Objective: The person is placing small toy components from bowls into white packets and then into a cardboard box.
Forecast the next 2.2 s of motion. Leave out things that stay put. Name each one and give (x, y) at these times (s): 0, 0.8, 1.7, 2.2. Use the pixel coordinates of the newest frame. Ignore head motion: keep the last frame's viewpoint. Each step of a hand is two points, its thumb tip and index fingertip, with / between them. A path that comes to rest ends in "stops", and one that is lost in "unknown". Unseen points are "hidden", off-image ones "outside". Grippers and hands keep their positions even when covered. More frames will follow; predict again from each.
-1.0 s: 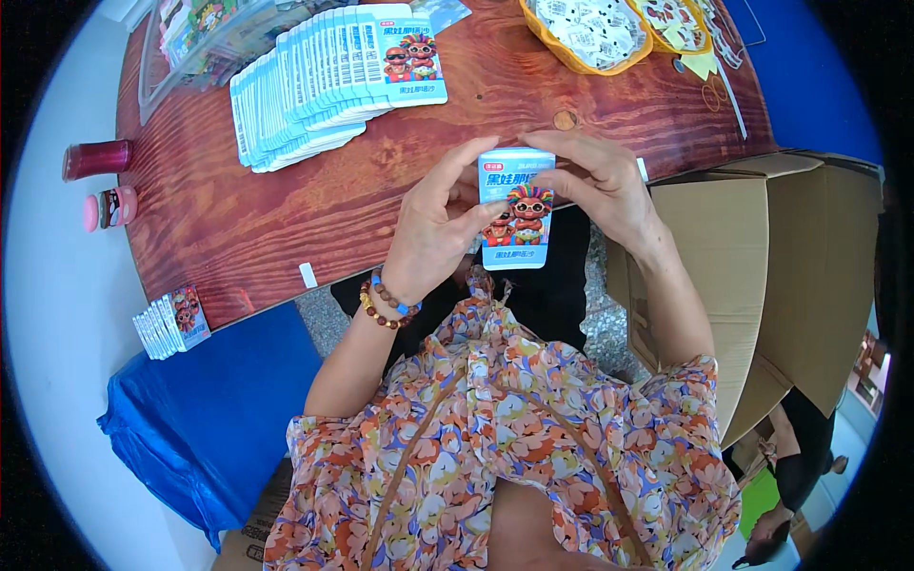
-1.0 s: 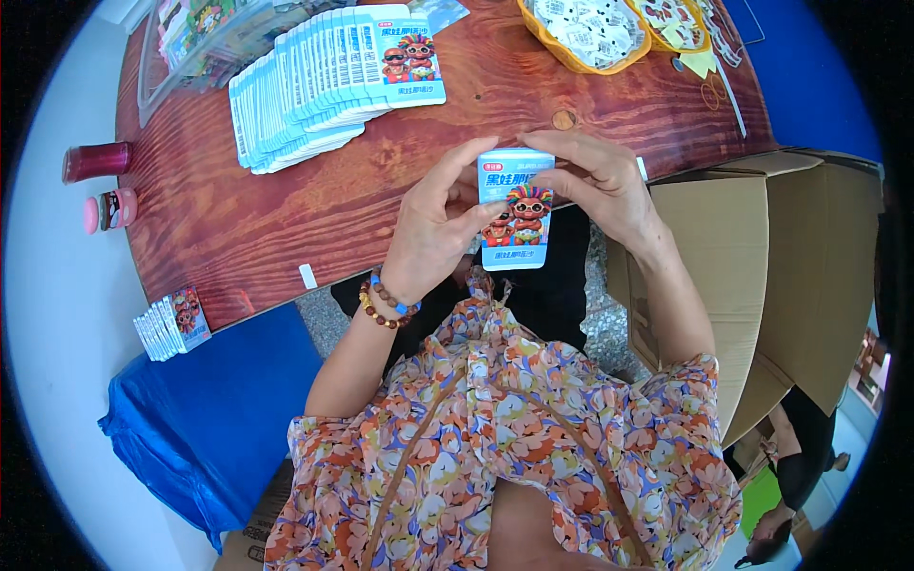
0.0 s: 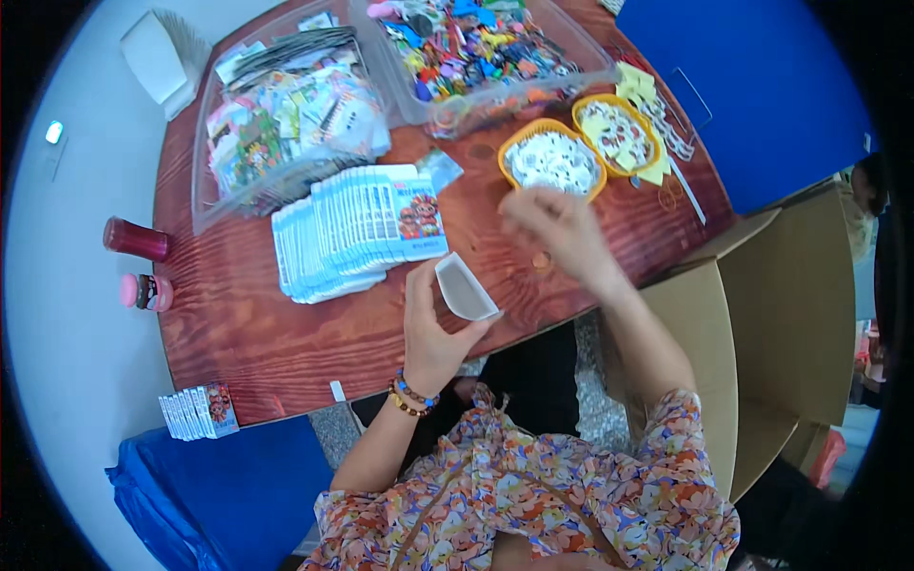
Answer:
small blue cartoon-printed carton: (464, 290) (378, 288) (380, 245) (439, 236)
white card with orange striped border: (350, 120) (350, 111) (370, 187) (453, 227)
left hand: (495, 318)/(452, 257) (407, 318)/(352, 268) (402, 266)/(342, 230) (451, 266)/(405, 207)
right hand: (517, 206)/(508, 208) (369, 110)/(367, 89) (397, 134)/(413, 148) (440, 200)/(456, 193)

